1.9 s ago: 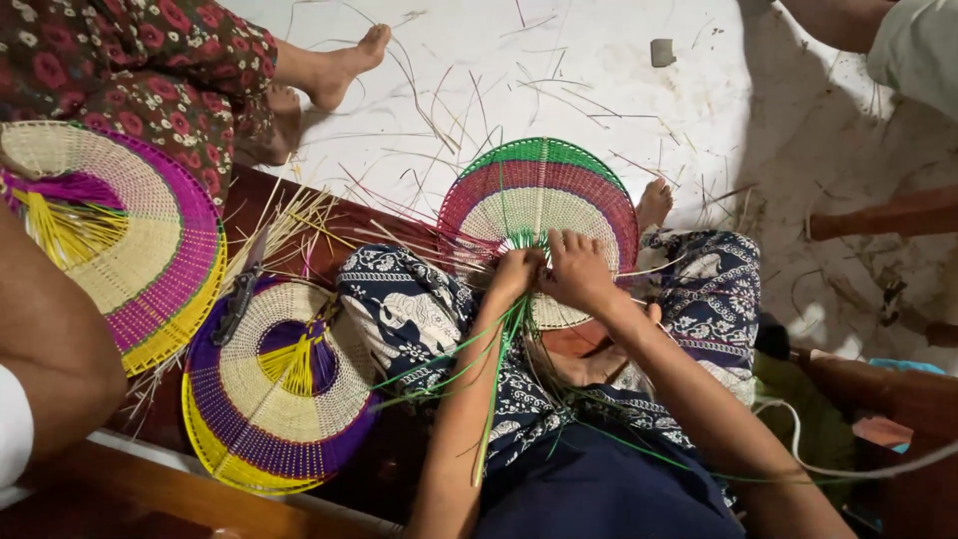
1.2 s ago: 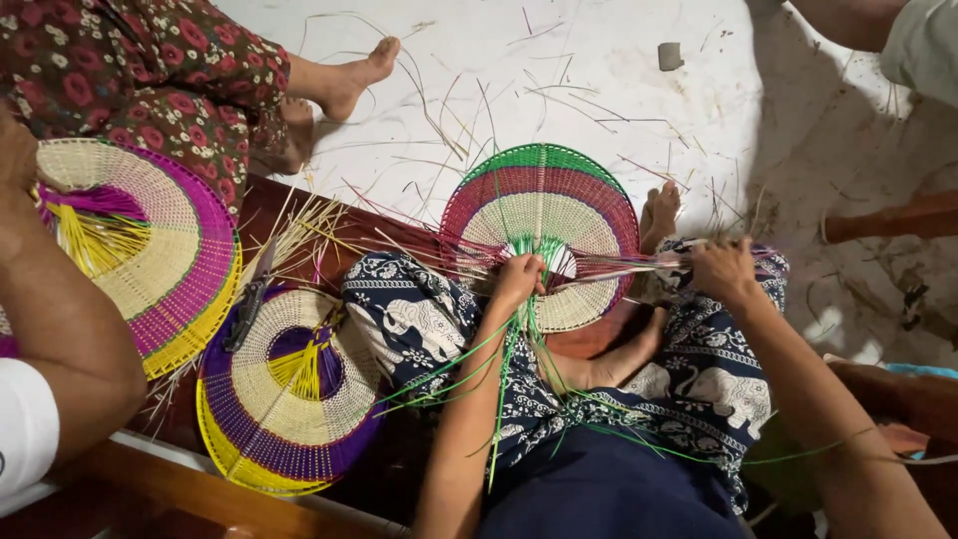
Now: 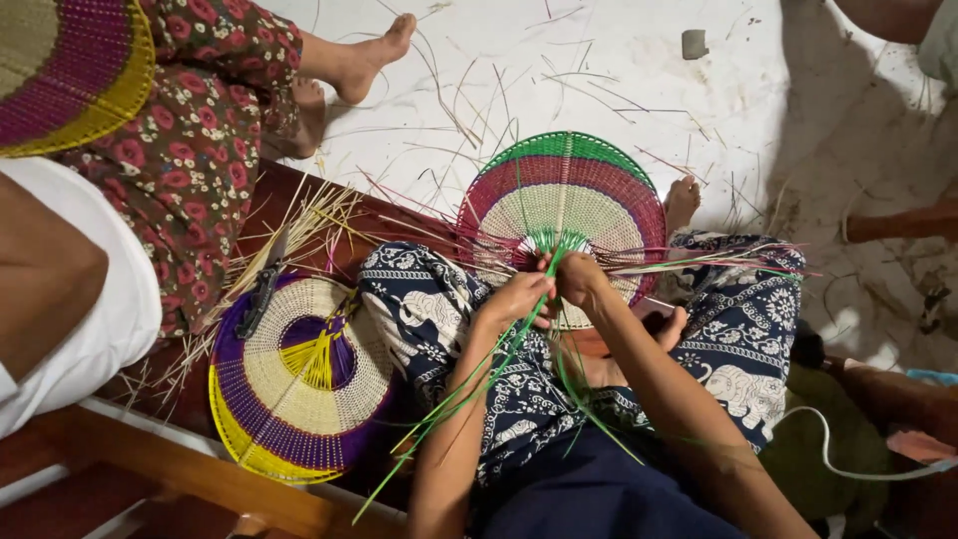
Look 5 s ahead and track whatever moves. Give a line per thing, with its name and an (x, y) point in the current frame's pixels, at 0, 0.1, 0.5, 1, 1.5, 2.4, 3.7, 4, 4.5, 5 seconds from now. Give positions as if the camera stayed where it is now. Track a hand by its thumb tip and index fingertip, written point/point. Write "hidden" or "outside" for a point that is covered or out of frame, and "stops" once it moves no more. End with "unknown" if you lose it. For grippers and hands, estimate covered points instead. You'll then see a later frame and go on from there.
left hand: (558, 278)/(560, 285) (550, 276)/(551, 289) (545, 298)/(549, 311) (552, 270)/(552, 276) (552, 268)/(554, 282) (552, 266)/(553, 273) (552, 267)/(553, 280) (558, 282)/(556, 286) (565, 267)/(566, 268) (577, 257)/(570, 266)
right hand: (549, 251)/(546, 258) (552, 260)/(547, 263) (558, 260)/(561, 271) (551, 259)/(557, 273) (557, 259)/(559, 269) (560, 260)/(558, 269) (560, 288)/(559, 292) (569, 291)/(567, 302) (563, 269)/(565, 282) (532, 224)/(532, 219)

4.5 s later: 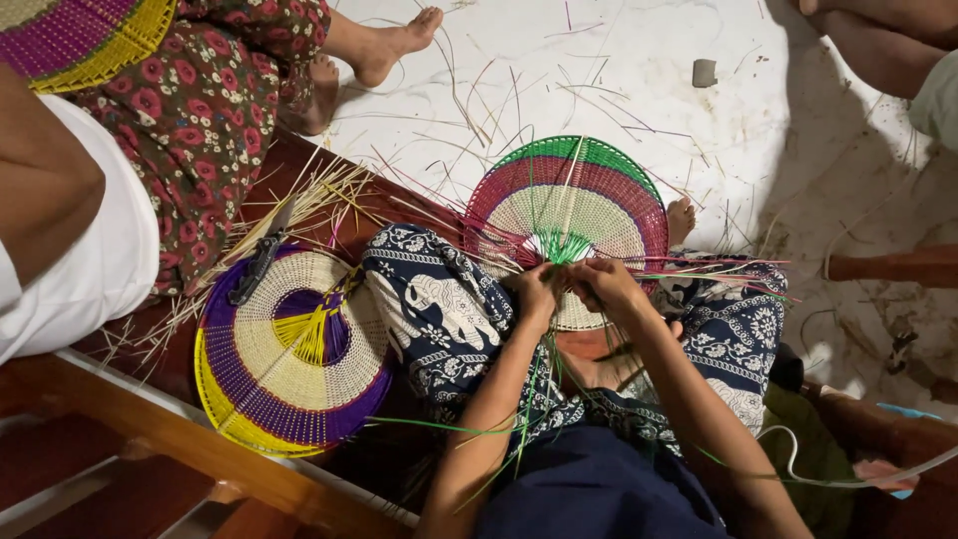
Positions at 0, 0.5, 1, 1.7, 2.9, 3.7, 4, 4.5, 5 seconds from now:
left hand: (571, 268)/(571, 269) (582, 260)/(573, 269) (579, 266)/(576, 278) (569, 257)/(579, 263) (568, 267)/(569, 283) (582, 267)/(570, 283) (572, 277)/(564, 295) (568, 275)/(557, 290) (572, 269)/(564, 284)
right hand: (573, 268)/(574, 281) (541, 223)/(541, 219) (557, 148)/(549, 147) (545, 260)/(544, 252) (605, 264)/(598, 259) (526, 336)/(526, 327) (555, 334)/(555, 327) (569, 336)/(573, 316) (568, 325)/(576, 308)

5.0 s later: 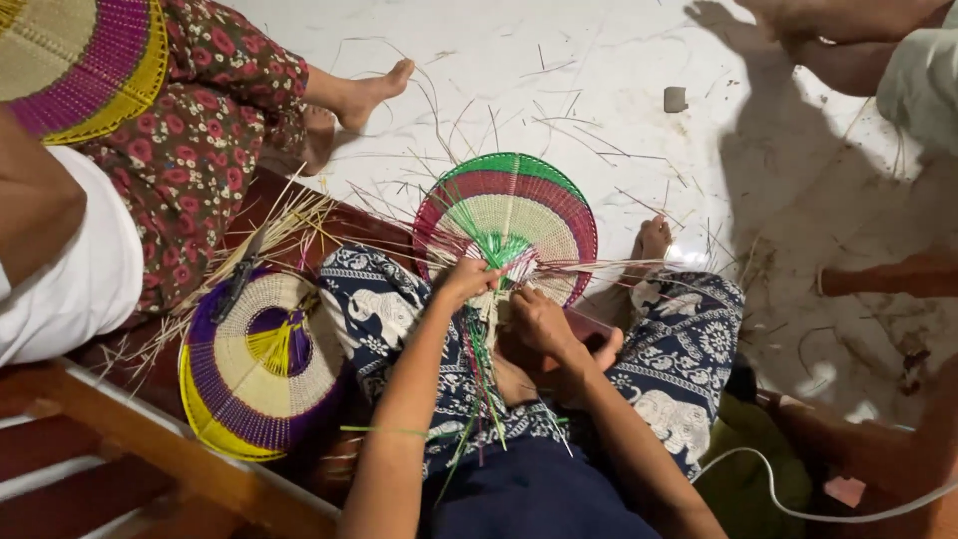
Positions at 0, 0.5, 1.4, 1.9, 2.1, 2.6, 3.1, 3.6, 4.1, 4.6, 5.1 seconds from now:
left hand: (502, 269)/(497, 284) (501, 273)/(504, 265) (498, 269)/(501, 275) (495, 264)/(500, 280) (494, 258)/(499, 276) (500, 261)/(505, 273) (498, 262)/(501, 276) (495, 266)/(494, 284) (493, 263)/(498, 276) (493, 280)/(491, 279) (520, 242)/(531, 240)
right hand: (509, 325)/(515, 309) (491, 251)/(496, 240) (517, 315)/(508, 314) (500, 279)/(501, 290) (499, 279)/(500, 295) (492, 260)/(494, 290) (498, 261)/(497, 262) (496, 275)/(497, 256) (485, 265)/(483, 254) (486, 252)/(494, 273) (493, 263)/(492, 269)

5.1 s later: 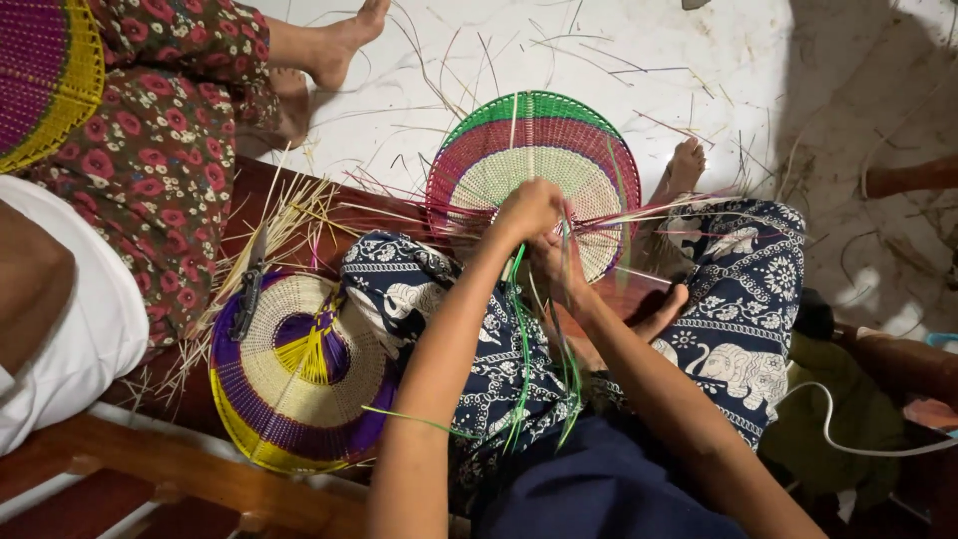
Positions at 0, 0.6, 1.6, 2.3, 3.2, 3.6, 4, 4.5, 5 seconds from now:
left hand: (554, 210)/(566, 205) (500, 220)/(485, 209) (486, 224)/(481, 228) (551, 292)/(548, 288) (580, 241)/(582, 240) (550, 241)/(530, 208) (541, 241)/(542, 262) (280, 240)/(224, 212) (522, 262)/(516, 249)
right hand: (527, 238)/(528, 245) (529, 230)/(521, 236) (530, 233)/(522, 238) (530, 240)/(531, 252) (541, 258)/(531, 251) (527, 255)/(530, 271) (526, 260)/(535, 275) (531, 257)/(535, 274) (538, 253)/(539, 264)

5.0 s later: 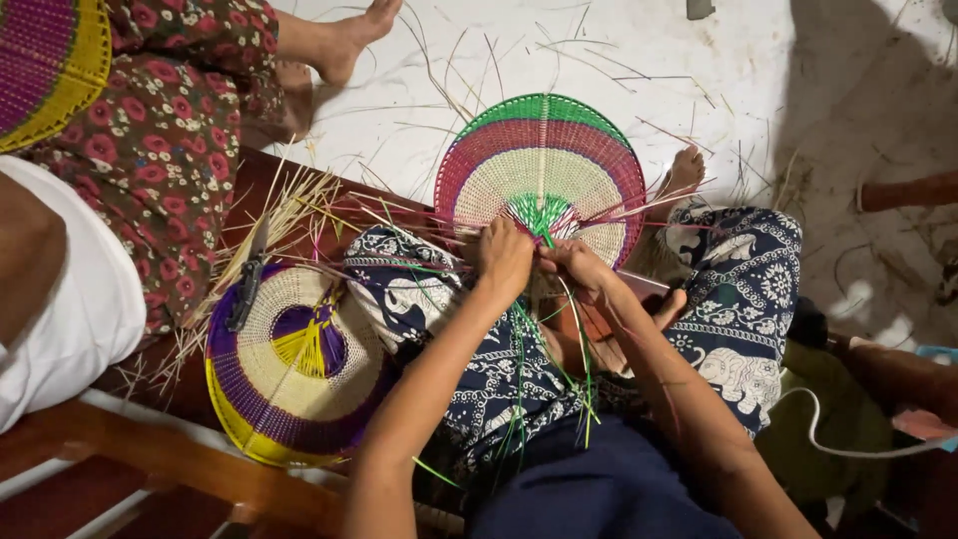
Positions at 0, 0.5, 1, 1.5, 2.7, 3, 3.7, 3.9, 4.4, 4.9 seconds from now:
left hand: (523, 259)/(518, 245) (551, 246)/(544, 266) (536, 241)/(535, 258) (536, 244)/(534, 256) (539, 245)/(533, 261) (540, 245)/(537, 251) (538, 249)/(534, 259) (539, 244)/(533, 257) (541, 242)/(535, 252) (530, 249)/(529, 248)
right hand: (540, 249)/(541, 260) (543, 259)/(547, 271) (549, 265)/(547, 276) (552, 272)/(552, 286) (680, 409)/(694, 388) (564, 281)/(551, 268) (539, 275)/(540, 272) (543, 279)/(541, 279) (558, 275)/(565, 287) (529, 223)/(530, 242)

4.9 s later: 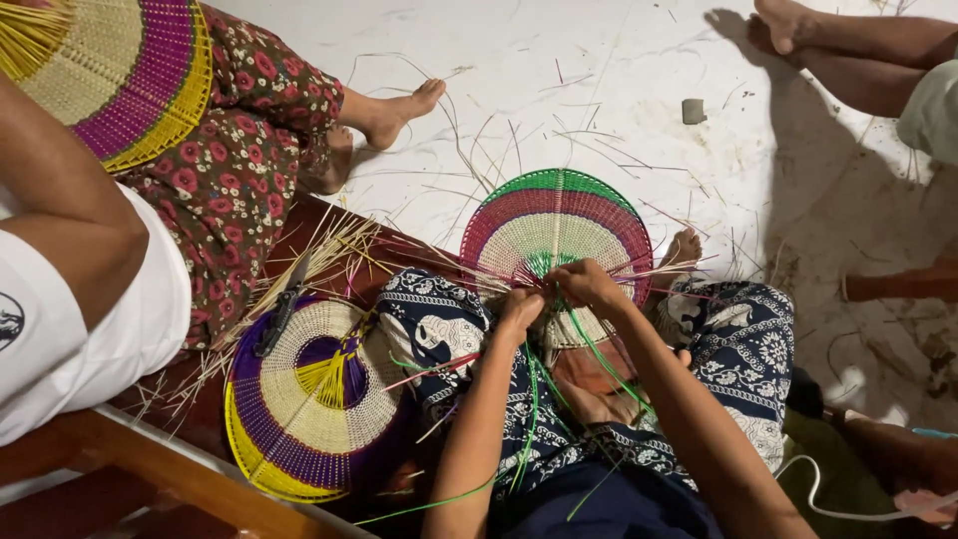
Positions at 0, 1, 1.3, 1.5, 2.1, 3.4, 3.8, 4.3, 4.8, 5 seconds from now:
left hand: (545, 298)/(543, 297) (562, 287)/(549, 300) (559, 292)/(552, 301) (560, 288)/(547, 301) (559, 288)/(549, 299) (561, 292)/(556, 310) (560, 294)/(556, 310) (562, 293)/(554, 304) (546, 308)/(549, 310) (539, 309)/(541, 308)
right hand: (549, 270)/(549, 288) (571, 304)/(572, 306) (582, 306)/(581, 300) (597, 315)/(598, 307) (616, 325)/(631, 315) (604, 297)/(595, 291) (600, 293)/(602, 300) (534, 348)/(533, 335) (562, 286)/(559, 278) (537, 287)/(538, 269)

